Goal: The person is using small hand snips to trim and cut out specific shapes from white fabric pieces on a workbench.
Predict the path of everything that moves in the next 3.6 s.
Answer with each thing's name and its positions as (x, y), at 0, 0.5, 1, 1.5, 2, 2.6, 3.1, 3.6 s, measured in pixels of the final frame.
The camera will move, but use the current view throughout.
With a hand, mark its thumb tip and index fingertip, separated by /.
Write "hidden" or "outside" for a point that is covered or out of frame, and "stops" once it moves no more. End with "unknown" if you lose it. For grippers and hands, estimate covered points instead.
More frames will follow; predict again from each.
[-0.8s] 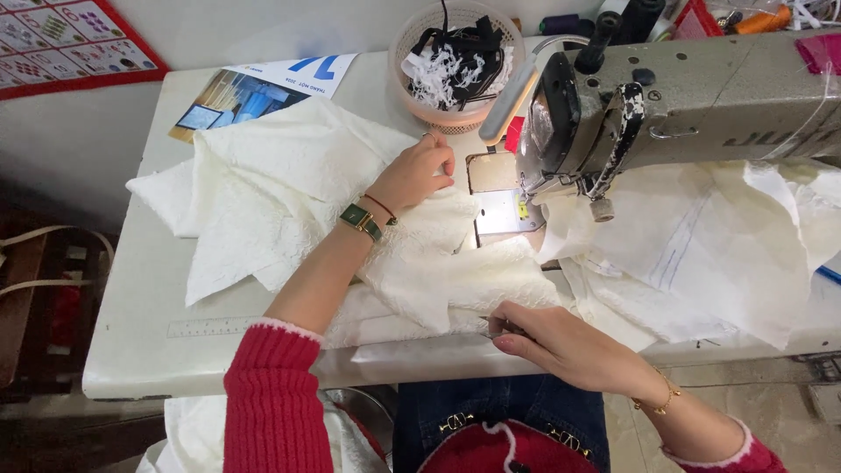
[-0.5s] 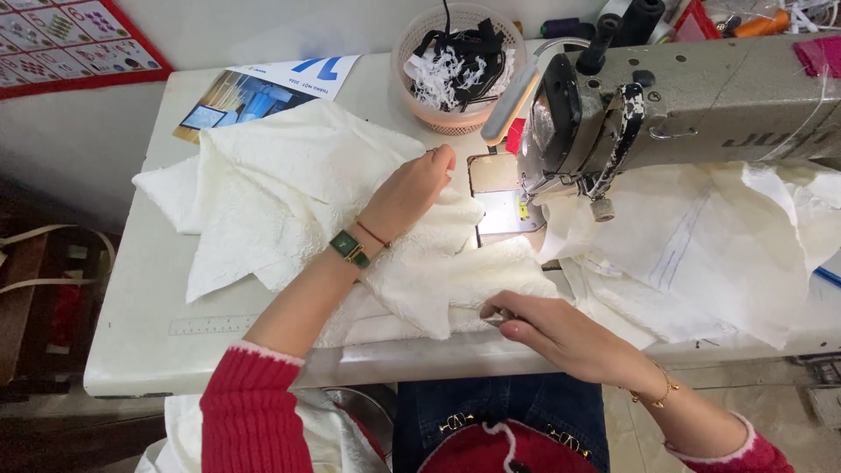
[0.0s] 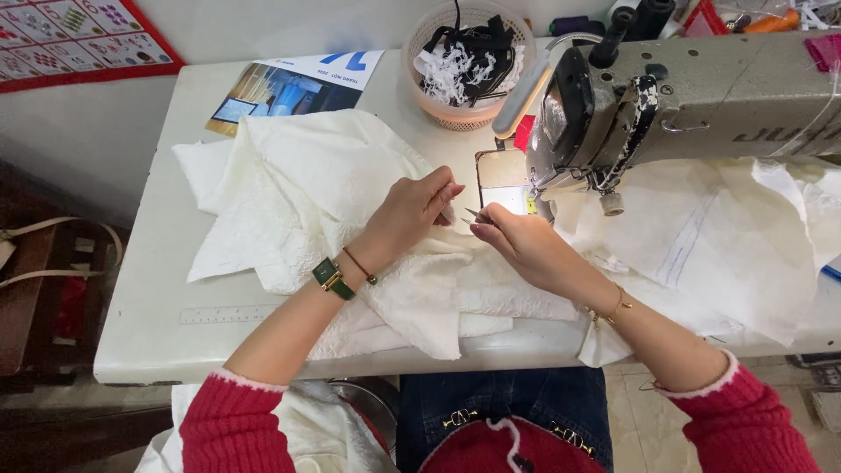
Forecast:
small metal thread snips: (481, 218) (468, 221) (489, 285) (481, 296) (469, 219) (569, 219) (745, 110) (564, 181)
white embroidered fabric piece: (388, 230) (387, 229) (413, 235) (392, 233) (377, 260) (401, 247) (483, 209) (463, 313)
left hand: (460, 185)/(452, 204) (465, 176)/(459, 193) (431, 73)/(430, 36) (324, 166)/(307, 153) (356, 202)/(345, 191) (321, 167)/(317, 159) (316, 101)/(319, 129) (497, 214)/(496, 204)
right hand: (477, 226)/(480, 231) (470, 226)/(474, 233) (490, 298)/(495, 300) (478, 302)/(477, 295) (443, 227)/(441, 186) (537, 201)/(540, 225) (727, 82)/(709, 98) (501, 230)/(513, 147)

